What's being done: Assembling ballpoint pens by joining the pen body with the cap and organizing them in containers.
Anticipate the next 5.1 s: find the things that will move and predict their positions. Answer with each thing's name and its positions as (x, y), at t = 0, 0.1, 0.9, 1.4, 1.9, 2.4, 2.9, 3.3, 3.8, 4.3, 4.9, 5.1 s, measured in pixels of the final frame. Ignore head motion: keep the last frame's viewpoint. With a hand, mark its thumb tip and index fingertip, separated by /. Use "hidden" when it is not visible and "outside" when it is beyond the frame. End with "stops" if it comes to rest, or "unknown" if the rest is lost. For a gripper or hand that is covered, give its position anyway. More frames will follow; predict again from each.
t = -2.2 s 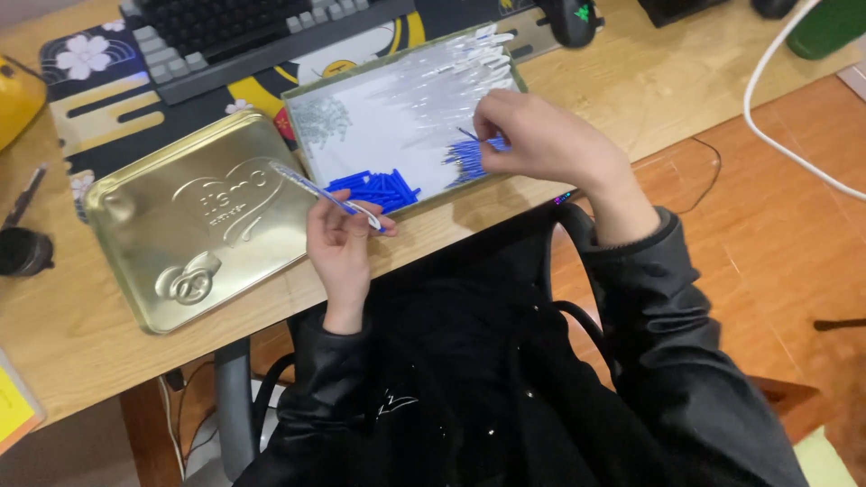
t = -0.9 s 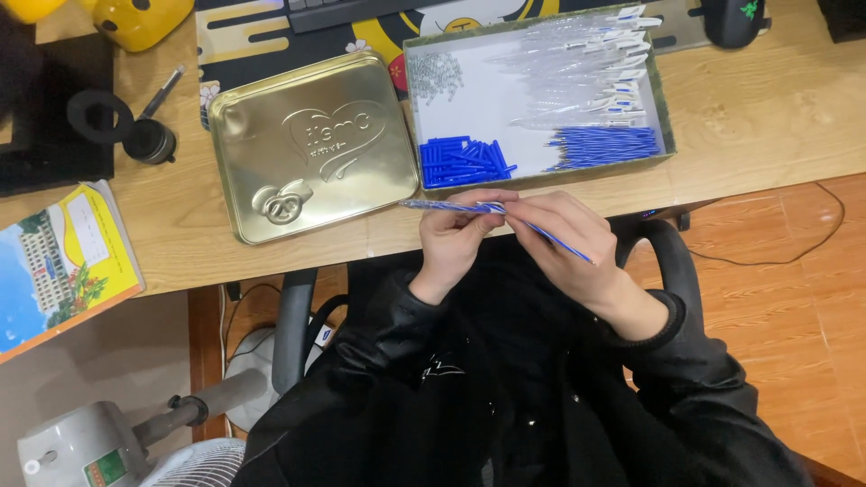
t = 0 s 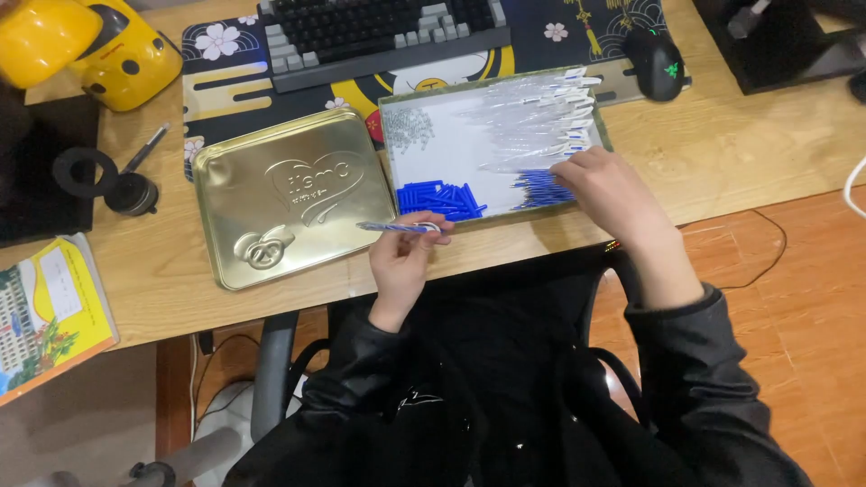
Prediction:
clear pen barrel with white clip: (399, 227) (386, 216) (475, 151) (476, 111) (579, 74) (557, 123) hidden hidden hidden hidden hidden hidden
blue ink refill: hidden hidden hidden (455, 164) (462, 163) (455, 155) (446, 130) (425, 175) (426, 165) (541, 173) hidden hidden
short blue pen cap tube: hidden hidden (450, 200) (441, 193) (443, 196) (440, 196) (421, 207) (400, 204) (403, 198) (416, 199) (409, 162) (412, 165)
left hand: (435, 228)/(432, 214) (426, 223)/(421, 204) (459, 219)/(454, 197) (444, 207)/(441, 193) (446, 214)/(439, 201) (445, 212)/(440, 202) (435, 215)/(430, 203) (411, 211)/(407, 201) (410, 209)/(406, 201) (423, 207)/(422, 195) (430, 179)/(421, 186) (424, 178)/(417, 186)
right hand: (569, 175)/(562, 171) (573, 179)/(567, 180) (466, 166)/(466, 154) (476, 122)/(470, 115) (596, 46)/(587, 55) (536, 123)/(536, 120) (483, 83)/(473, 86) (429, 128)/(429, 115) (438, 170)/(449, 177) (545, 184)/(542, 170) (473, 177)/(478, 184) (463, 173)/(467, 177)

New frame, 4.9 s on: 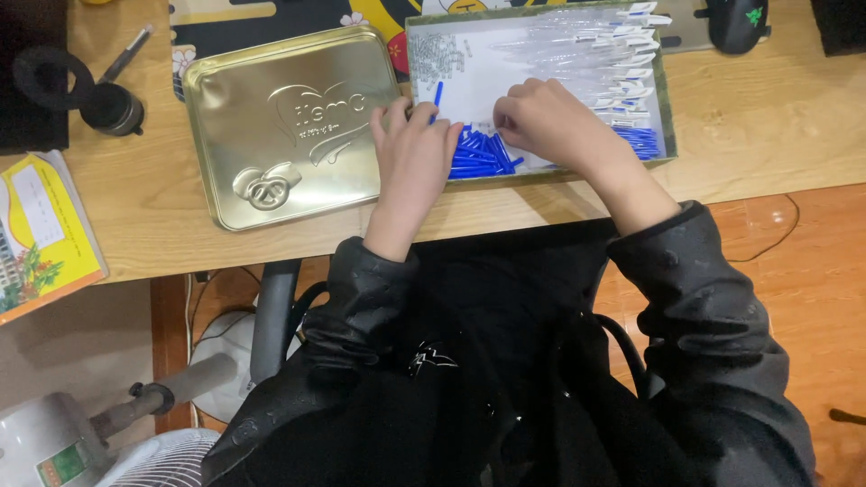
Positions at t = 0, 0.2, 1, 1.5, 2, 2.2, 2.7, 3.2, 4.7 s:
left hand: (460, 123)/(447, 130) (453, 122)/(442, 130) (449, 119)/(440, 129) (435, 129)/(432, 119) (432, 134)/(435, 121) (441, 176)/(453, 147) (574, 300)/(558, 187) (570, 330)/(550, 257) (540, 261)/(550, 251)
right hand: (507, 125)/(512, 135) (498, 120)/(502, 125) (463, 63)/(459, 66) (490, 121)/(498, 115) (443, 80)/(431, 65) (508, 225)/(481, 162) (623, 304)/(595, 183) (580, 219)/(620, 174) (661, 287)/(596, 167)

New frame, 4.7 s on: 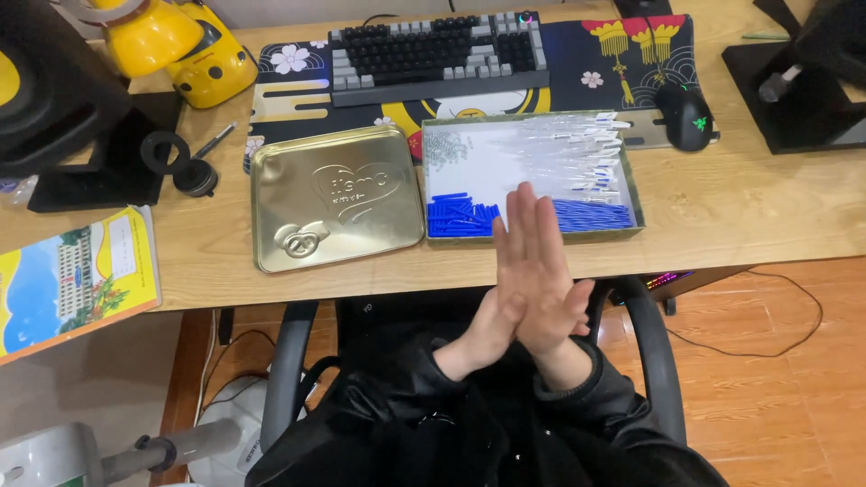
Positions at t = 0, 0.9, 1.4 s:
left hand: (522, 292)/(530, 284) (494, 260)/(522, 270) (486, 246)/(515, 257)
right hand: (596, 284)/(545, 198) (503, 323)/(494, 225) (517, 319)/(500, 225)

